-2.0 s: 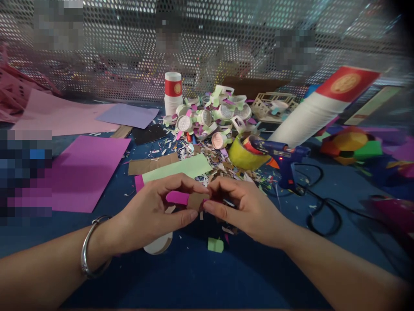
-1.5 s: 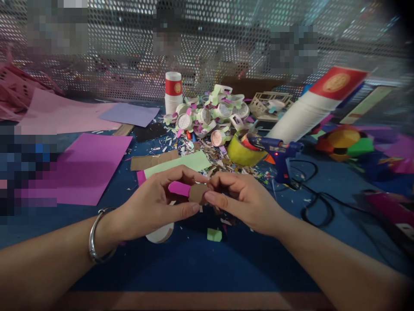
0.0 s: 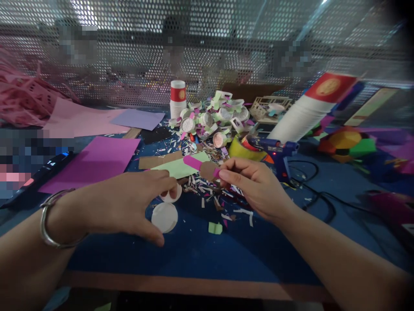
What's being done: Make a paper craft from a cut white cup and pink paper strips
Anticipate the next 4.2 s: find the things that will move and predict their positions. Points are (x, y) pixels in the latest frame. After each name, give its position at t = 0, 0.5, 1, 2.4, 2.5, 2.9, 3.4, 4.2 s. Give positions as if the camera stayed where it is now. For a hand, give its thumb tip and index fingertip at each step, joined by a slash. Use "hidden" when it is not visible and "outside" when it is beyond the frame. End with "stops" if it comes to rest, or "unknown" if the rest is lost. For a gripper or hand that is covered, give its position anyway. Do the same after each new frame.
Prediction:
pink paper strip with brown cardboard disc: (206, 169) (203, 175) (196, 187) (186, 169) (181, 161) (177, 157) (177, 158) (180, 166)
white cut paper cup bottom: (164, 218) (175, 195) (185, 189) (186, 173) (183, 167) (179, 162) (179, 161) (179, 166)
white cut paper cup bottom: (171, 194) (171, 194) (171, 194) (171, 194) (171, 194) (171, 194) (189, 190) (206, 174)
left hand: (164, 233)/(174, 199) (171, 205)/(183, 175) (188, 202)/(193, 169) (189, 182)/(189, 161) (187, 174)/(186, 157) (183, 169)/(183, 155) (185, 172)/(182, 155) (186, 175)/(184, 157)
right hand: (219, 172)/(221, 179) (217, 175)/(221, 184) (209, 186)/(213, 193) (215, 170)/(213, 171) (215, 167)/(212, 167) (196, 186)/(192, 185) (201, 192)/(203, 196) (206, 178)/(206, 174)

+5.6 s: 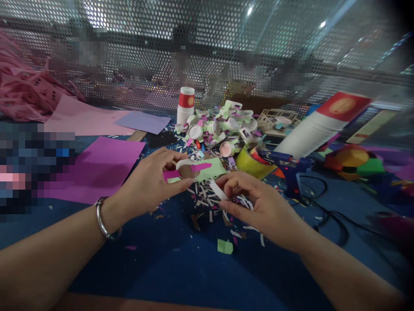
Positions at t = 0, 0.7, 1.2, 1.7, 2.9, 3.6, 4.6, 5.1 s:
pink paper strip with brown cardboard disc: (188, 171) (197, 196) (191, 203) (193, 208) (193, 205) hidden hidden hidden
white cut paper cup bottom: (187, 169) (200, 195) (201, 202) (201, 208) (201, 208) (200, 210) (203, 203) (206, 205)
white cut paper cup bottom: (218, 191) (225, 195) (215, 208) (212, 211) (212, 212) (212, 218) (209, 207) (213, 210)
slim black craft tool: hidden hidden (242, 213) hidden (234, 226) (238, 230) hidden hidden
left hand: (192, 180)/(192, 162) (203, 206)/(205, 185) (208, 222)/(210, 192) (211, 233)/(213, 197) (207, 226)/(212, 196) (210, 223)/(216, 194) (204, 212)/(206, 201) (219, 225)/(206, 208)
right hand: (222, 200)/(230, 201) (230, 214)/(241, 209) (221, 223)/(224, 217) (218, 228)/(220, 220) (214, 229)/(212, 224) (211, 242)/(207, 219) (226, 211)/(214, 202) (229, 212)/(217, 206)

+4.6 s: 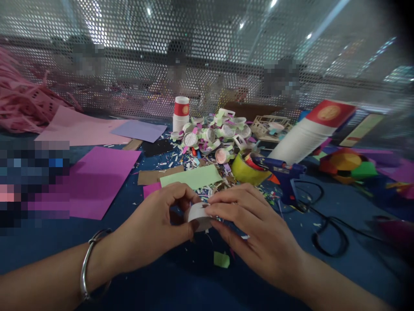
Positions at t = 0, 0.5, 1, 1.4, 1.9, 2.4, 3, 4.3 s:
pink paper strip with brown cardboard disc: hidden hidden (191, 243) (210, 204) (204, 203) (207, 216) (207, 226) (209, 252)
white cut paper cup bottom: (196, 214) (199, 217) (200, 218) (202, 212) (202, 216) (205, 223) (204, 229) (201, 249)
white cut paper cup bottom: (202, 219) (205, 223) (205, 226) (208, 216) (208, 219) (213, 226) (212, 234) (207, 253)
slim black craft tool: hidden hidden hidden (241, 218) (243, 219) (249, 224) (249, 229) hidden
left hand: (198, 224)/(200, 211) (212, 237)/(200, 220) (214, 226)/(203, 221) (209, 220)/(196, 210) (212, 233)/(199, 211) (215, 253)/(204, 227) (217, 268)/(198, 237) (206, 276)/(200, 238)
right hand: (219, 222)/(207, 214) (222, 223)/(210, 218) (222, 221)/(208, 215) (227, 213)/(224, 194) (226, 213)/(219, 209) (229, 214)/(219, 212) (228, 220)/(220, 220) (217, 235)/(217, 231)

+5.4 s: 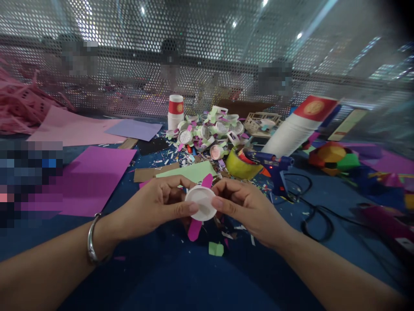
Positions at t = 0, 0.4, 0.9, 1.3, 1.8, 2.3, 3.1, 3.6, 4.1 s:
pink paper strip with brown cardboard disc: (201, 207) (199, 216) (198, 209) (199, 209) (203, 205) (206, 196) (215, 196) (199, 187) (202, 190)
white cut paper cup bottom: (201, 205) (198, 216) (197, 209) (199, 208) (204, 204) (206, 196) (203, 191) (197, 188) (203, 195)
white cut paper cup bottom: (201, 203) (198, 215) (197, 209) (199, 206) (204, 202) (207, 194) (205, 185) (197, 184) (204, 194)
left hand: (201, 207)/(202, 198) (202, 213)/(202, 208) (202, 210)/(201, 199) (201, 211)/(201, 189) (184, 172)/(181, 177) (202, 188)/(202, 183) (194, 187)/(187, 176) (201, 193)/(203, 195) (207, 204)/(204, 202)
right hand: (211, 199)/(212, 201) (213, 192)/(217, 202) (215, 189)/(218, 200) (208, 200)/(211, 202) (211, 195)/(216, 200) (214, 188)/(217, 193) (212, 202)/(216, 193) (217, 201)/(207, 191) (212, 201)/(211, 185)

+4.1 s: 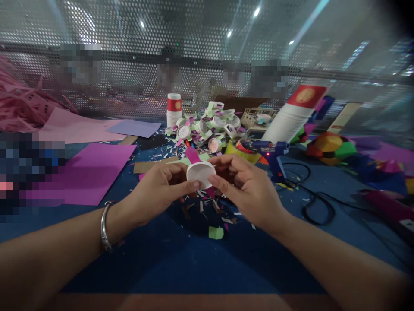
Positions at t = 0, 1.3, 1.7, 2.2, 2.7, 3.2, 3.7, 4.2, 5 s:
pink paper strip with brown cardboard disc: (199, 171) (197, 178) (205, 197) (204, 191) (205, 194) (208, 190) (206, 185) (199, 166) (205, 173)
white cut paper cup bottom: (201, 176) (202, 185) (204, 181) (201, 175) (204, 180) (204, 186) (201, 188) (195, 177) (202, 174)
white cut paper cup bottom: (201, 175) (207, 188) (210, 183) (208, 176) (209, 180) (210, 186) (208, 186) (202, 175) (203, 181)
left hand: (204, 183)/(202, 184) (200, 184)/(201, 182) (200, 198)/(202, 201) (191, 187)/(196, 193) (203, 189)/(199, 190) (207, 180)/(206, 171) (205, 174)/(201, 178) (195, 161)/(202, 166) (199, 185)/(195, 177)
right hand: (209, 179)/(207, 165) (216, 184)/(210, 174) (218, 184)/(212, 164) (210, 185)/(214, 186) (208, 183)/(215, 192) (209, 174)/(210, 186) (208, 172)/(210, 184) (204, 190)/(209, 184) (211, 184)/(208, 177)

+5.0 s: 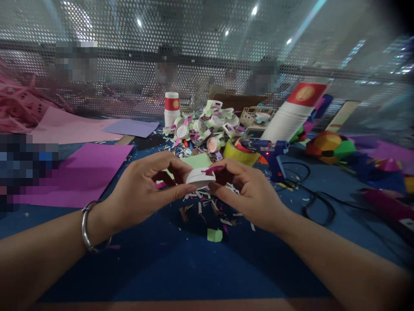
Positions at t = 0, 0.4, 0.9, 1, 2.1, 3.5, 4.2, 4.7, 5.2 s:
pink paper strip with brown cardboard disc: (203, 174) (199, 181) (199, 189) (199, 190) (198, 193) (197, 205) (193, 186) (189, 176) (187, 166)
white cut paper cup bottom: (200, 175) (199, 176) (198, 185) (198, 186) (192, 183) (192, 196) (188, 179) (187, 175) (186, 168)
white cut paper cup bottom: (201, 182) (199, 184) (201, 185) (201, 186) (197, 180) (197, 194) (193, 176) (191, 170) (188, 165)
slim black craft tool: hidden hidden hidden hidden (230, 193) (224, 202) (225, 201) (220, 210) (225, 199)
left hand: (197, 187)/(193, 178) (198, 183)/(199, 176) (202, 182)/(192, 185) (202, 181)/(195, 187) (196, 163)/(207, 176) (201, 174)/(210, 191) (191, 162)/(201, 172) (186, 159)/(198, 164) (183, 160)/(182, 164)
right hand: (210, 186)/(206, 179) (207, 188)/(209, 186) (210, 179)/(209, 174) (210, 180)/(209, 175) (207, 187)/(206, 186) (201, 202)/(202, 207) (200, 204)/(205, 193) (208, 203)/(202, 207) (202, 196)/(205, 194)

